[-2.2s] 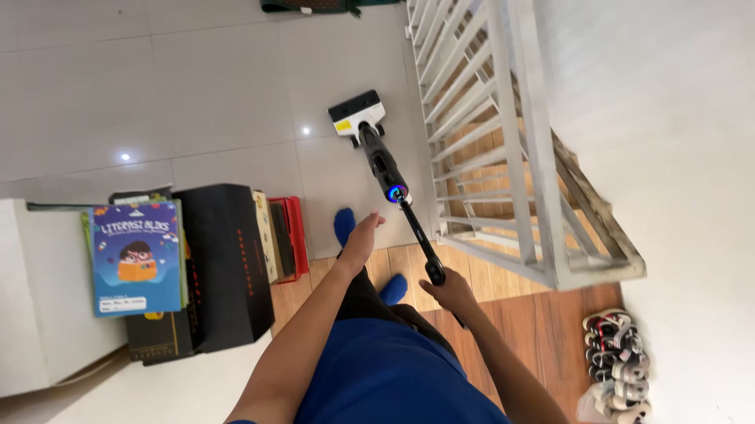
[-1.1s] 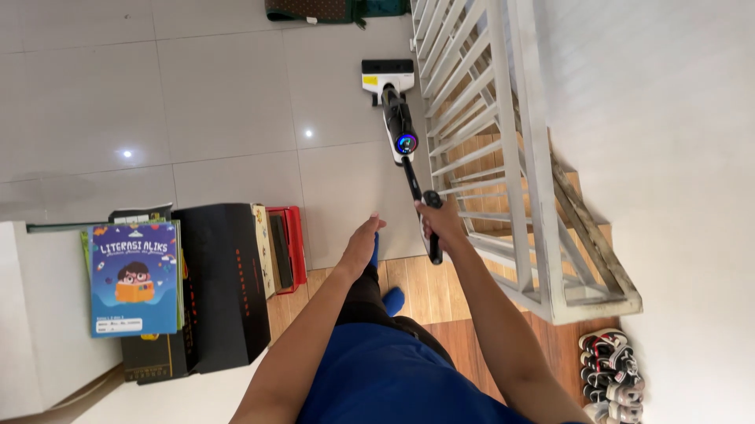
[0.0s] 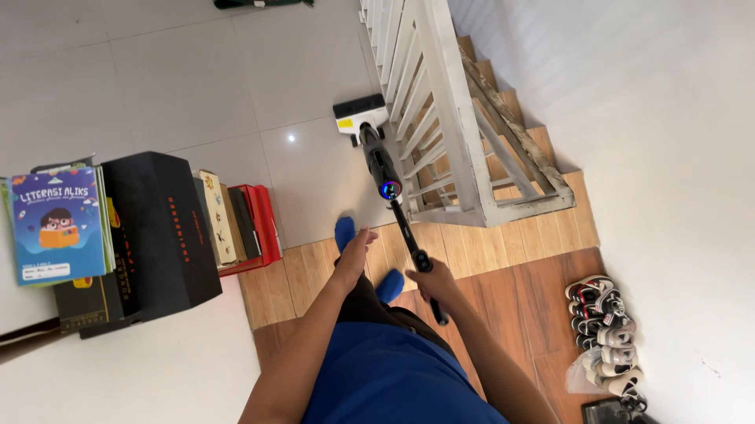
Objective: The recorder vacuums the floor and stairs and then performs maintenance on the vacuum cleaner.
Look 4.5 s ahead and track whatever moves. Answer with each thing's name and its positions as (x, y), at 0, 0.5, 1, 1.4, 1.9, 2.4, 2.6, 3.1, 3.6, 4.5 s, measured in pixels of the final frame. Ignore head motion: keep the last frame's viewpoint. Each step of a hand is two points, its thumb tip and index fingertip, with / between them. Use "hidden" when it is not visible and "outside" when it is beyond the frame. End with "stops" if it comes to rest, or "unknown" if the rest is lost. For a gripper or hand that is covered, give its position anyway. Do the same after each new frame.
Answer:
black and white stick vacuum cleaner: (383, 175) (374, 171) (338, 68) (345, 86) (394, 231) (401, 269) (383, 229) (334, 107) (347, 165) (368, 283)
left hand: (363, 227)/(379, 236) (357, 217)/(374, 226) (324, 161)/(344, 176) (333, 183)/(352, 196) (383, 269)/(398, 276) (381, 284)/(394, 290) (376, 267)/(392, 273) (344, 202)/(361, 208) (350, 234)/(364, 241) (369, 312)/(378, 300)
right hand: (408, 271)/(422, 275) (408, 278)/(415, 274) (364, 144)/(371, 145) (367, 167)/(373, 169) (420, 340)/(427, 339) (448, 388)/(452, 383) (423, 332)/(429, 330) (354, 177)/(360, 177) (352, 232)/(357, 238) (430, 375)/(436, 362)

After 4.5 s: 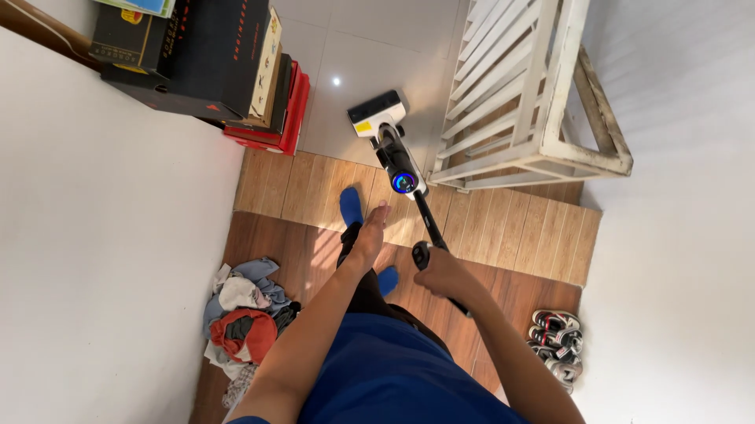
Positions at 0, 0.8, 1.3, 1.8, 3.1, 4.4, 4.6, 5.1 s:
black and white stick vacuum cleaner: (399, 168) outside (337, 47) (365, 162) (273, 258) (252, 275) (246, 256) (232, 194)
left hand: (381, 204)/(388, 207) (314, 91)/(328, 105) (336, 118)/(347, 130) (358, 209)/(371, 211) (243, 284)/(274, 278) (219, 312)/(251, 301) (221, 302)/(255, 293) (195, 283)/(234, 280)
right hand: (417, 277)/(426, 271) (331, 59)/(338, 58) (384, 142)/(390, 140) (371, 257)/(381, 258) (253, 336)/(262, 340) (274, 358)/(283, 364) (263, 335)/(268, 342) (237, 254)/(245, 257)

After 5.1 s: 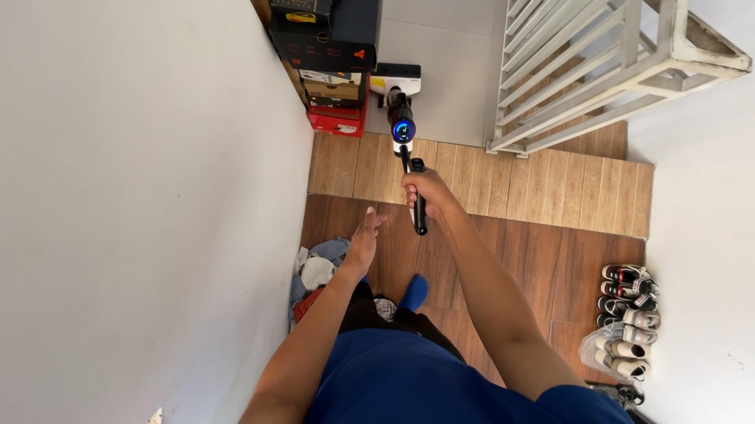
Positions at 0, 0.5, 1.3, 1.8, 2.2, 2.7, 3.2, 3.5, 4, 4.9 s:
black and white stick vacuum cleaner: (401, 121) (388, 122) (393, 187) (396, 118) (397, 113) (398, 183) (402, 160) (416, 149) (472, 191) (515, 186)
left hand: (368, 209)/(384, 216) (350, 203)/(367, 210) (376, 210)/(391, 217) (368, 207)/(382, 213) (361, 201)/(377, 208) (376, 203)/(392, 211) (382, 206)/(398, 215) (395, 211)/(408, 220) (462, 231)/(470, 232) (525, 182)/(524, 191)
right hand: (402, 181)/(412, 181) (379, 190)/(387, 192) (392, 278)/(403, 283) (390, 192)/(398, 194) (394, 187)/(400, 189) (398, 276)/(409, 279) (405, 247)/(409, 253) (433, 231)/(439, 237) (499, 268)/(506, 274) (643, 239)/(622, 227)

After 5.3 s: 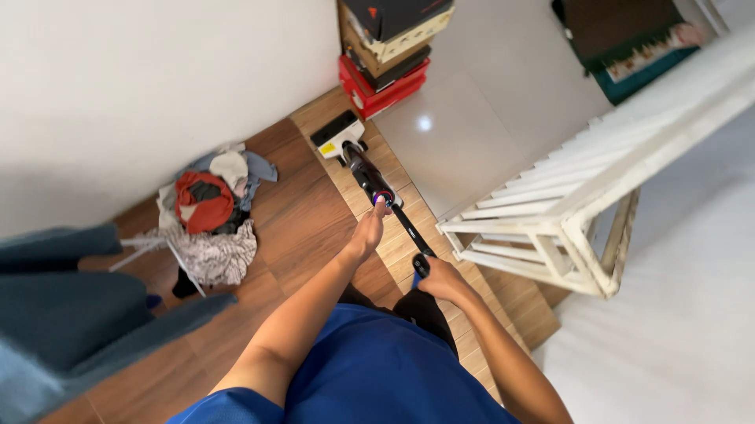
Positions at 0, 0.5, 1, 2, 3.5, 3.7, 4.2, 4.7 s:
black and white stick vacuum cleaner: (373, 185) (382, 170) (409, 208) (448, 260) (472, 307) (445, 266) (398, 197) (451, 273)
left hand: (380, 198)/(389, 213) (402, 236)/(414, 233) (420, 282)/(431, 274) (444, 305)/(457, 298) (461, 326)/(472, 318) (453, 314)/(463, 307) (447, 324)/(460, 312) (456, 342)/(468, 331)
right hand: (424, 283)/(423, 271) (420, 235)/(424, 230) (455, 269)/(458, 263) (492, 323)/(506, 323) (520, 381)/(528, 377) (485, 329)/(496, 331) (428, 247)/(437, 246) (504, 344)/(514, 346)

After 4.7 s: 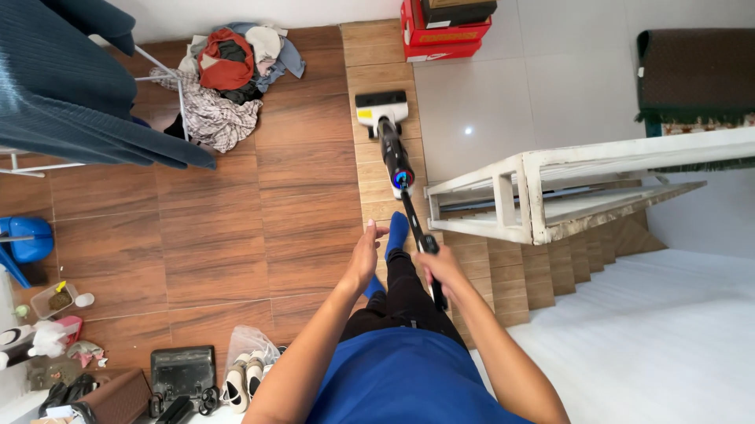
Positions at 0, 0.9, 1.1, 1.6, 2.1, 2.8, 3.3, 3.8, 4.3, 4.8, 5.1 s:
black and white stick vacuum cleaner: (398, 165) (394, 115) (390, 76) (389, 97) (391, 206) (404, 132) (389, 132) (369, 104) (338, 111) (268, 107) (300, 67)
left hand: (369, 223)/(388, 230) (380, 216)/(397, 225) (377, 203)/(396, 211) (375, 200)/(395, 207) (360, 240)/(379, 247) (371, 183)/(387, 198) (371, 159)/(382, 184) (343, 122)/(348, 155) (288, 126)/(296, 155) (264, 109)/(270, 142) (286, 58)/(288, 98)
right hand: (415, 255)/(423, 260) (397, 186)/(412, 197) (391, 139)/(405, 146) (392, 168)/(404, 174) (409, 286)/(420, 296) (418, 216)/(424, 221) (366, 231)/(373, 239) (326, 179)/(320, 199) (269, 164)/(266, 173) (190, 163)/(172, 172) (218, 98)/(201, 105)

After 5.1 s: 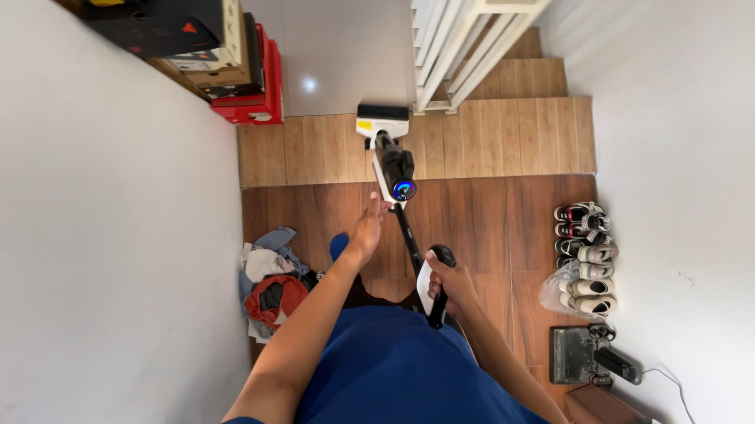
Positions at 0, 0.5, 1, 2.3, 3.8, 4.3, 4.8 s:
black and white stick vacuum cleaner: (396, 174) (372, 79) outside (310, 108) (499, 79) (583, 66) (586, 68)
left hand: (371, 196)/(391, 205) (345, 173)/(359, 183) (334, 130)/(341, 137) (316, 164)/(317, 173) (425, 83)/(420, 102) (485, 68)/(472, 89) (494, 56)/(485, 75)
right hand: (427, 253)/(434, 268) (373, 152)/(386, 162) (373, 54)/(385, 60) (283, 182)/(275, 202) (435, 91)/(427, 99) (521, 79)/(513, 88) (508, 72)/(504, 80)

